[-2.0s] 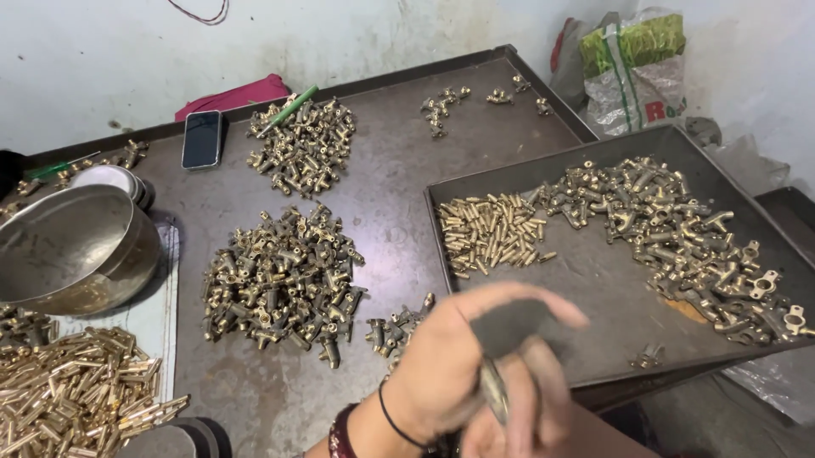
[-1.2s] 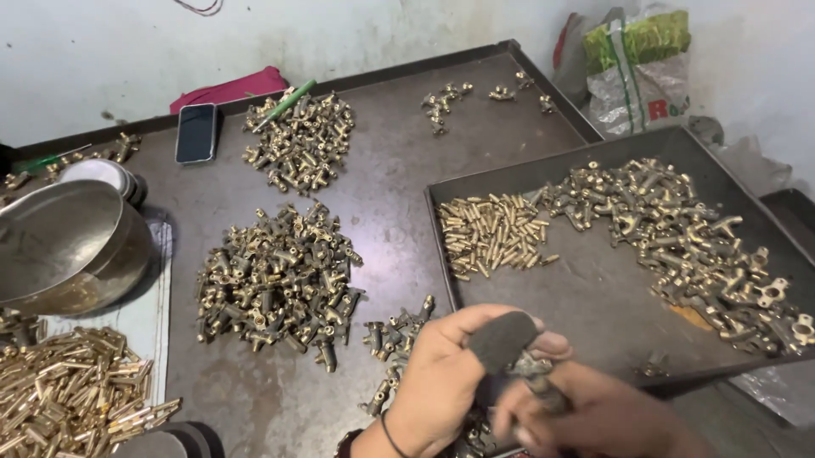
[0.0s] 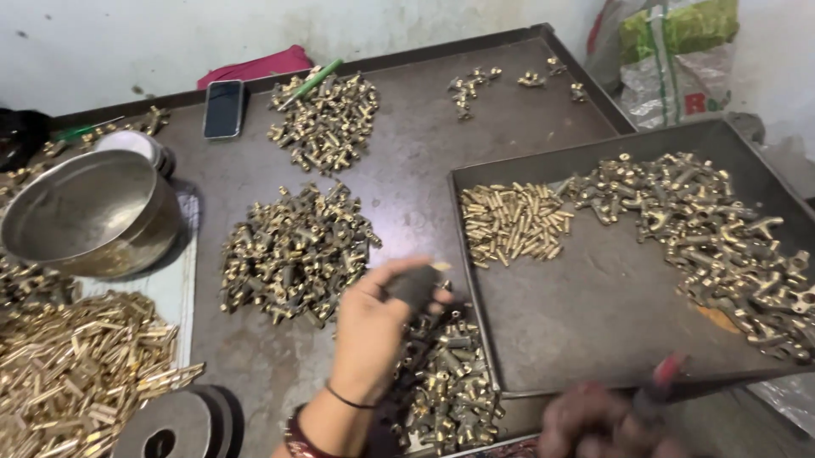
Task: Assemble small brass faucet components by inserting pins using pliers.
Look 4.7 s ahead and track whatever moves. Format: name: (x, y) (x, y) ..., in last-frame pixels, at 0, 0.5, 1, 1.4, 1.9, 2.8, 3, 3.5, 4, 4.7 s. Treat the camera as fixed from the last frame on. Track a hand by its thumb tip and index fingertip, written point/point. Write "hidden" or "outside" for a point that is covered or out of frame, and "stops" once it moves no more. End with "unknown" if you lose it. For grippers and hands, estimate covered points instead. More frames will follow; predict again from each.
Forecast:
red-handled pliers: (649, 401) (578, 393) (523, 356) (389, 320) (425, 331) (557, 242) (552, 244) (491, 346) (456, 383) (423, 308)
brass faucet body: (427, 290) (478, 385) (446, 373) (348, 283) (388, 317) hidden hidden hidden hidden hidden
brass faucet body: hidden hidden hidden hidden hidden hidden hidden (439, 340) (419, 367) (361, 303)
brass pin: (441, 267) (502, 364) (408, 306) (355, 273) hidden hidden hidden hidden hidden hidden
left hand: (418, 302)/(435, 262) (479, 372)/(490, 357) (437, 370)/(440, 354) (336, 307)/(346, 272) (373, 317)/(384, 305) (312, 255)/(315, 218) (310, 244)/(310, 213) (433, 333)/(446, 328) (414, 364)/(420, 365) (347, 318)/(357, 287)
right hand: (611, 402)/(587, 375) (607, 425)/(610, 379) (491, 351)/(484, 338) (410, 321)/(400, 306) (411, 336)/(407, 308) (549, 252)/(566, 236) (552, 258)/(569, 242) (470, 352)/(466, 324) (449, 375)/(444, 358) (431, 319)/(439, 312)

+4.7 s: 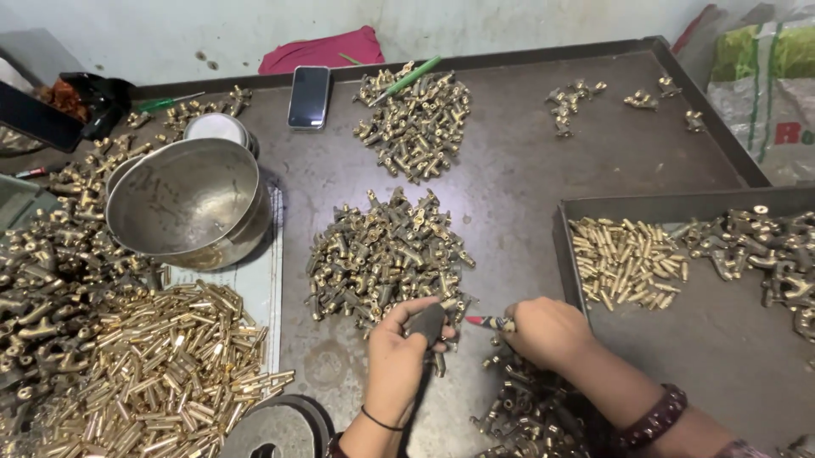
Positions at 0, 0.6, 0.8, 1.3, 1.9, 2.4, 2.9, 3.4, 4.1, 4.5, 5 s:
red-handled pliers: (497, 324) (536, 371) (538, 378) (664, 247) (642, 273) (605, 342) (587, 383) (592, 381) (592, 374) (638, 345) (652, 286)
brass faucet body: (442, 318) (488, 332) (492, 333) hidden hidden hidden hidden hidden hidden hidden hidden
brass faucet body: hidden hidden hidden hidden hidden (511, 356) (523, 395) (546, 386) (528, 370) hidden hidden
left hand: (425, 333)/(438, 300) (465, 328)/(476, 314) (472, 335)/(483, 315) (438, 240)/(439, 233) (529, 336)/(544, 302) (514, 367)/(525, 340) (509, 418)/(527, 390) (553, 382)/(560, 347) (513, 384)/(535, 352) (361, 243)/(361, 217) (534, 359)/(568, 323)
right hand: (506, 338)/(513, 330) (536, 352)/(528, 333) (535, 356)/(527, 335) (643, 254)/(657, 244) (664, 284)/(666, 282) (566, 352)/(562, 340) (567, 402)/(559, 385) (570, 402)/(559, 392) (569, 373)/(566, 342) (623, 346)/(622, 317) (661, 311)/(661, 283)

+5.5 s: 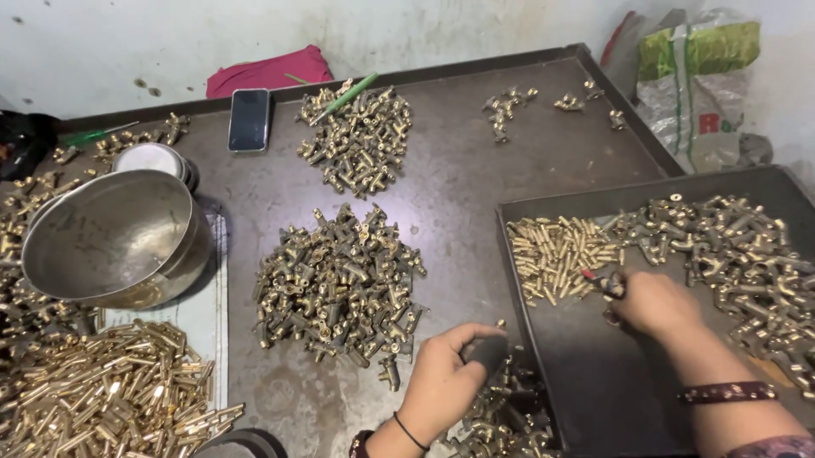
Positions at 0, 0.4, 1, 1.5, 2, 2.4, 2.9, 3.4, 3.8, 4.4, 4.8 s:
red-handled pliers: (606, 285) (575, 323) (523, 367) (594, 336) (575, 353) (497, 426) (534, 380) (583, 265) (547, 286) (532, 362) (534, 407)
brass faucet body: (494, 350) (499, 362) (477, 370) (424, 336) hidden hidden hidden hidden hidden hidden hidden
brass faucet body: hidden hidden hidden hidden (426, 418) (433, 427) (369, 297) hidden hidden hidden hidden
brass faucet body: hidden hidden hidden hidden hidden hidden hidden hidden (488, 352) (488, 368) (491, 396)
brass pin: hidden (526, 336) (488, 333) (446, 330) hidden hidden hidden hidden hidden hidden hidden
left hand: (477, 368)/(504, 339) (487, 371)/(511, 331) (482, 362)/(493, 354) (423, 327)/(437, 320) (424, 406)/(432, 389) (430, 432)/(432, 418) (364, 302)/(370, 289) (365, 267)/(371, 242) (485, 357)/(499, 340) (504, 367)/(512, 355) (498, 409)/(514, 387)
right hand: (616, 307)/(622, 284) (546, 341)/(537, 326) (509, 371)/(512, 347) (571, 343)/(563, 337) (546, 372)/(527, 353) (493, 442)/(476, 404) (513, 384)/(507, 344) (579, 281)/(584, 263) (556, 300)/(559, 284) (516, 372)/(524, 344) (525, 417)/(520, 387)

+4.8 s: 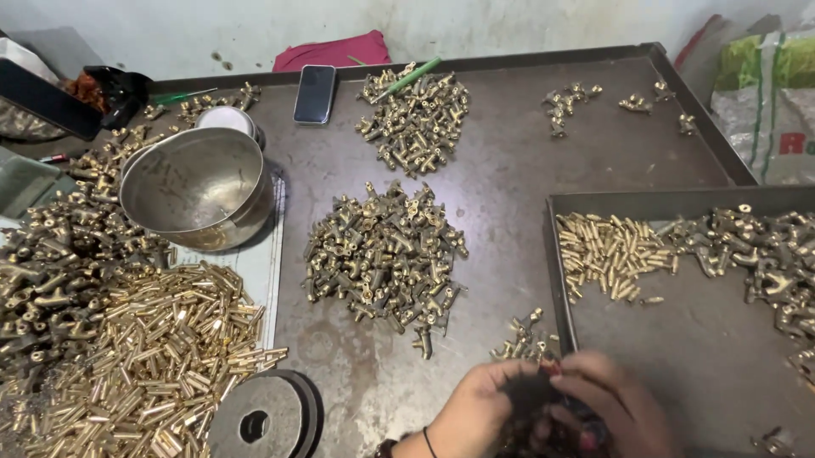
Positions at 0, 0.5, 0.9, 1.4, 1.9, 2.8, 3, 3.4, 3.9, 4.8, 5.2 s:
red-handled pliers: (570, 401) (652, 382) (623, 367) (625, 363) (653, 360) (642, 293) (648, 291) (584, 340) (580, 373) (594, 369) (595, 367)
brass faucet body: (526, 385) (525, 367) (524, 340) hidden hidden hidden hidden hidden hidden hidden hidden
brass faucet body: hidden hidden hidden (527, 333) (529, 354) hidden hidden hidden hidden hidden hidden
brass faucet body: hidden hidden hidden hidden hidden hidden (531, 358) (530, 342) (532, 362) (536, 367) (540, 362)
brass pin: hidden hidden (584, 378) (572, 348) hidden hidden hidden hidden hidden hidden hidden
left hand: (531, 400)/(550, 380) (520, 361)/(532, 350) (526, 354)/(548, 324) (496, 337)/(506, 326) (513, 358)/(513, 352) (485, 309)/(495, 299) (523, 365)/(537, 353) (528, 354)/(537, 324) (529, 370)/(542, 365) (530, 368)/(552, 336) (529, 361)/(543, 331)
right hand: (560, 410)/(559, 380) (630, 380)/(613, 368) (583, 402)/(582, 374) (591, 363)/(596, 343) (596, 357)/(595, 332) (656, 310)/(655, 284) (647, 312)/(642, 279) (570, 338)/(578, 315) (558, 378)/(561, 351) (558, 389)/(554, 380) (562, 382)/(555, 368)

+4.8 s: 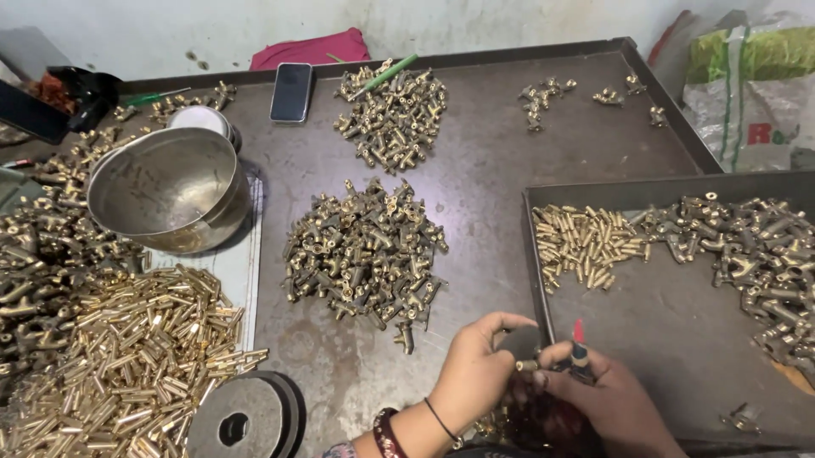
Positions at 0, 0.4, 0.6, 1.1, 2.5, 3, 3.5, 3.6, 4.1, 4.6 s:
red-handled pliers: (579, 360) (581, 358) (625, 334) (603, 351) (621, 274) (606, 265) (620, 374) (594, 384) (650, 348) (622, 358)
brass faucet body: (522, 359) (527, 354) (495, 315) hidden hidden hidden hidden hidden hidden hidden
brass faucet body: hidden hidden hidden hidden hidden (519, 348) (534, 362) (533, 367) (493, 334) (491, 332)
brass pin: hidden hidden (570, 329) (556, 341) hidden hidden hidden hidden hidden hidden
left hand: (517, 360)/(537, 329) (516, 354)/(530, 324) (506, 327)/(504, 297) (516, 352)/(525, 327) (523, 398)/(554, 364) (507, 365)/(529, 338) (525, 367)/(539, 352) (525, 366)/(537, 359) (491, 342)/(501, 329) (493, 350)/(513, 318)
right hand: (544, 380)/(541, 371) (548, 374)/(542, 360) (588, 352)/(584, 336) (575, 351)/(580, 331) (605, 285)/(628, 268) (587, 275)/(601, 264) (564, 386)/(570, 360) (578, 378)/(584, 360) (595, 355)/(589, 346) (572, 381)/(568, 363)

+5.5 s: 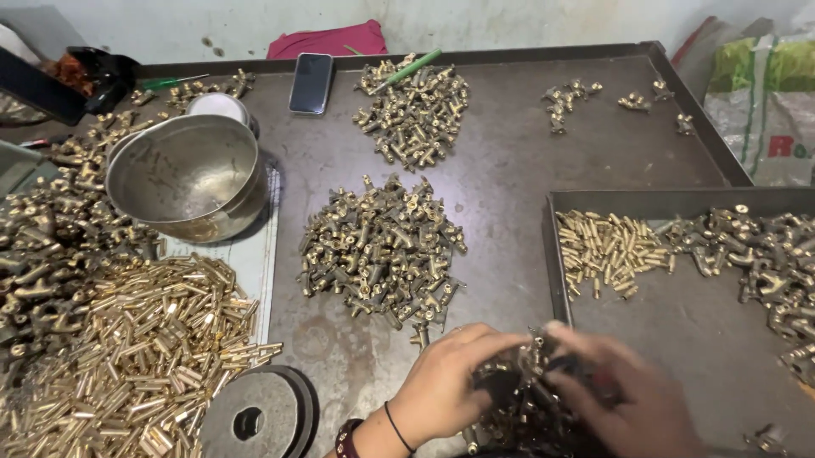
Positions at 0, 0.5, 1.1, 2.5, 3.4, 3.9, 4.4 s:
red-handled pliers: (588, 378) (620, 361) (609, 278) (631, 362) (603, 383) (630, 359) (647, 349)
brass faucet body: hidden hidden hidden (503, 334) (458, 377) (465, 352) hidden
brass pin: hidden hidden hidden hidden (541, 368) (482, 347) hidden
left hand: (485, 389)/(523, 339) (342, 259)/(337, 225) (530, 398)/(554, 366) (498, 331)/(514, 315) (458, 385)/(471, 365) (464, 366)/(478, 320) (346, 285)/(347, 255)
right hand: (561, 385)/(556, 344) (594, 353)/(599, 336) (599, 294)/(628, 294) (597, 359)/(586, 343) (566, 373)/(557, 360) (581, 361)/(581, 323) (614, 340)/(611, 323)

